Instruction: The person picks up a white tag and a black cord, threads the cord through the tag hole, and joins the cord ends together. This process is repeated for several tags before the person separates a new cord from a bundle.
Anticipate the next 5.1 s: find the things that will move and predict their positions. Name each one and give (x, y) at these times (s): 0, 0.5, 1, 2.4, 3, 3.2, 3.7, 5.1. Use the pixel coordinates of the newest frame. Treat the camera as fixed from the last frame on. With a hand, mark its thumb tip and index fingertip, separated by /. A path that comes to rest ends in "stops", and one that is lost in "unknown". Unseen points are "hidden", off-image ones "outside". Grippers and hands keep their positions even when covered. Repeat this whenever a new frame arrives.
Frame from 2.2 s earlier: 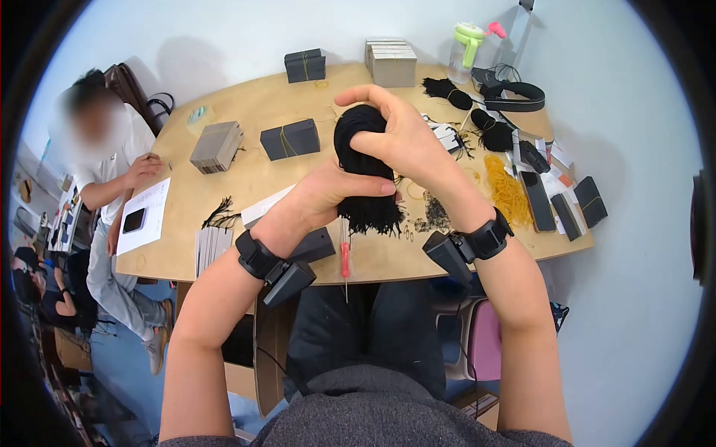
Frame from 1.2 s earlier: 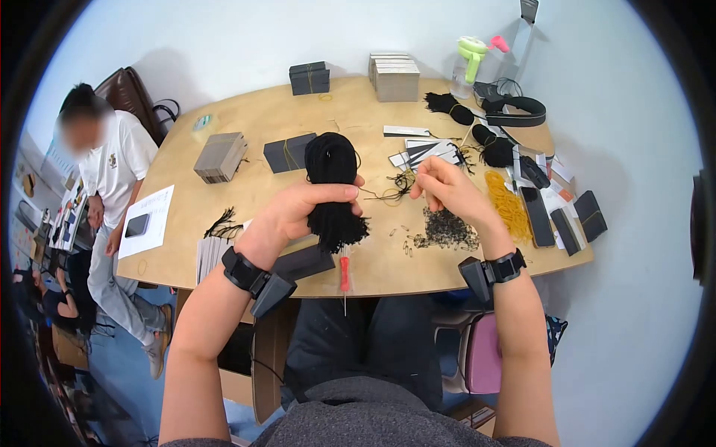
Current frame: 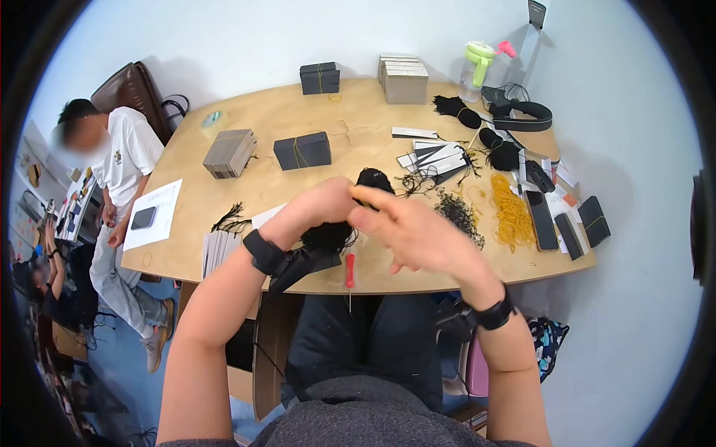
large bundle of black cords: (349, 217) (366, 220) (371, 229) (364, 235) (373, 227) stops
yellow rubber band: hidden (361, 214) (355, 227) (360, 234) (369, 225) stops
single black cord: hidden hidden hidden hidden hidden (428, 176) (397, 147) (398, 153)
left hand: (362, 217)/(356, 209) (375, 239)/(381, 226) (370, 233)/(386, 225) (369, 306)/(376, 272) (371, 272)/(385, 244) (382, 287)/(393, 259) (355, 298)/(363, 281) (357, 178)/(376, 185)
right hand: (361, 217)/(361, 189) (384, 236)/(398, 139) (396, 227)/(380, 188) (404, 245)/(403, 225) (435, 186)/(436, 180) (434, 169)/(437, 163) (399, 116)/(403, 121) (419, 116)/(415, 124)

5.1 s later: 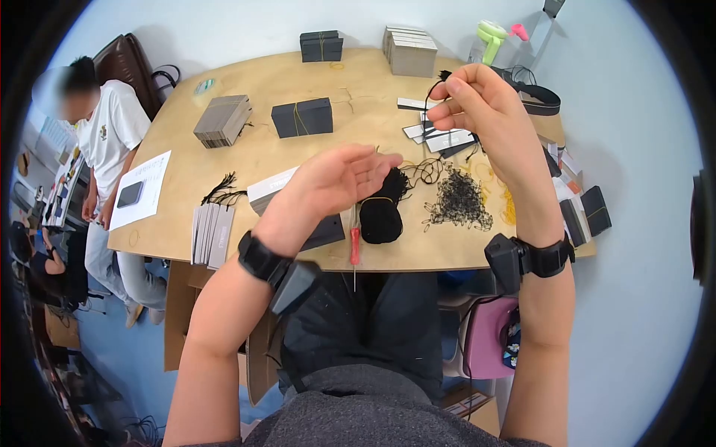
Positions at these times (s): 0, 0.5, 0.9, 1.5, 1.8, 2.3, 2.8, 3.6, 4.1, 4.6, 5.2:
single black cord: (425, 117) (369, 254) (347, 294) (351, 345) (363, 319) (350, 327) (344, 324) (354, 331) (361, 327) (350, 297) (359, 286)
small black safety pin: hidden hidden hidden hidden hidden hidden hidden hidden hidden (425, 222) (382, 272)
left hand: (369, 144)/(389, 153) (350, 211)/(378, 216) (314, 257)/(343, 261) (331, 328)/(346, 341) (318, 352)/(330, 370) (347, 312)/(371, 316) (337, 305)/(362, 313) (352, 332)/(354, 349) (355, 327)/(358, 328) (345, 301)/(346, 299) (354, 287)/(356, 286)
right hand: (453, 79)/(445, 88) (402, 312)/(400, 306) (422, 334)/(408, 331) (352, 330)/(346, 352) (372, 314)/(363, 323) (353, 343)/(352, 350) (345, 341)/(343, 353) (360, 333)/(362, 324) (366, 330)/(370, 325) (429, 228)/(434, 229) (386, 274)/(387, 270)

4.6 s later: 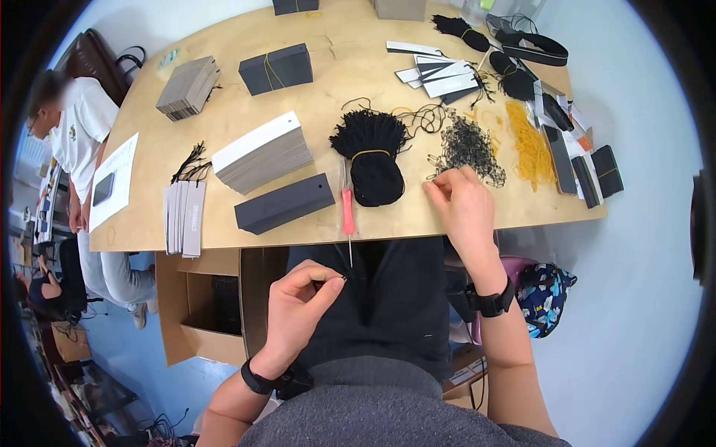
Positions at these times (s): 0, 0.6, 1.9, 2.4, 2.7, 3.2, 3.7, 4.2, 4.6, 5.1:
single black cord: (346, 277) (356, 263) (353, 270) (347, 272) (358, 275) (354, 283) (350, 281) (347, 276) (348, 274) (356, 276)
small black safety pin: (431, 179) (384, 246) (355, 268) (352, 269) (359, 273) hidden hidden hidden (349, 272) (363, 274)
left hand: (340, 282)/(342, 281) (351, 265)/(353, 263) (343, 271)/(348, 264) (333, 277)/(346, 267) (350, 279)/(354, 265) (347, 282)/(355, 282) (345, 282)/(352, 284) (341, 275)/(344, 271) (341, 279)/(346, 269) (341, 279)/(352, 271)
right hand: (435, 186)/(442, 186) (389, 248)/(390, 242) (366, 270)/(366, 261) (364, 268)/(367, 267) (363, 280)/(370, 275) (365, 281)/(355, 267) (362, 289)/(355, 274) (357, 282)/(358, 272) (356, 280)/(360, 273) (368, 280)/(374, 271)

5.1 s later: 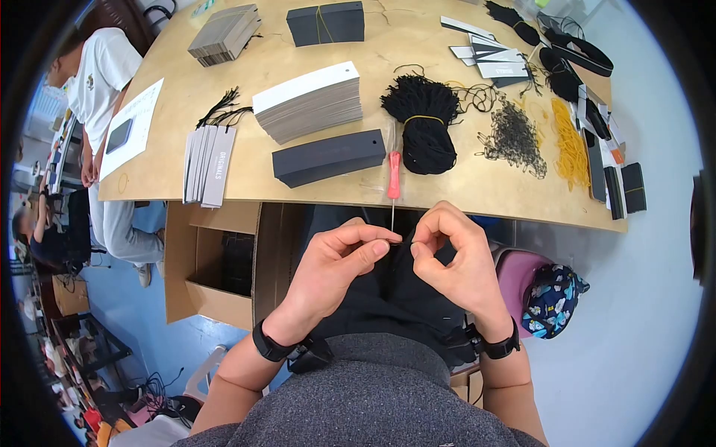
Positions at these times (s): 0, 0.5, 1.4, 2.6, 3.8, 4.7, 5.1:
single black cord: (403, 244) (403, 240) (401, 259) hidden (391, 232) (393, 254) (387, 269)
small black safety pin: (411, 242) (453, 239) (411, 262) hidden hidden hidden hidden
white paper tag: (307, 86) (307, 86) (322, 78) (344, 138) (374, 227) (360, 262) (364, 270)
black paper tag: (328, 152) (328, 152) (328, 152) (344, 142) (374, 231) (360, 265) (364, 274)
left hand: (386, 246)/(398, 238) (358, 246)/(373, 234) (322, 81)/(320, 61) (344, 150)/(346, 124) (381, 236)/(384, 221) (367, 267)/(382, 255) (368, 276)/(382, 265)
right hand: (414, 250)/(423, 242) (457, 246)/(462, 242) (416, 264)/(417, 265) unknown

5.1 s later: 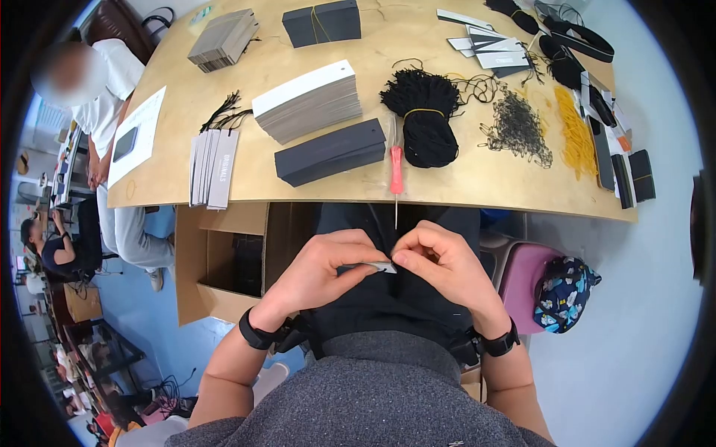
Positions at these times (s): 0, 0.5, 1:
white paper tag: (368, 266) (363, 259) (358, 251)
black paper tag: (368, 269) (363, 263) (358, 254)
left hand: (372, 271)/(386, 260) (371, 266)/(377, 256) (364, 257)/(373, 245)
right hand: (400, 250)/(401, 250) (398, 284)/(402, 277) (378, 278)/(383, 266)

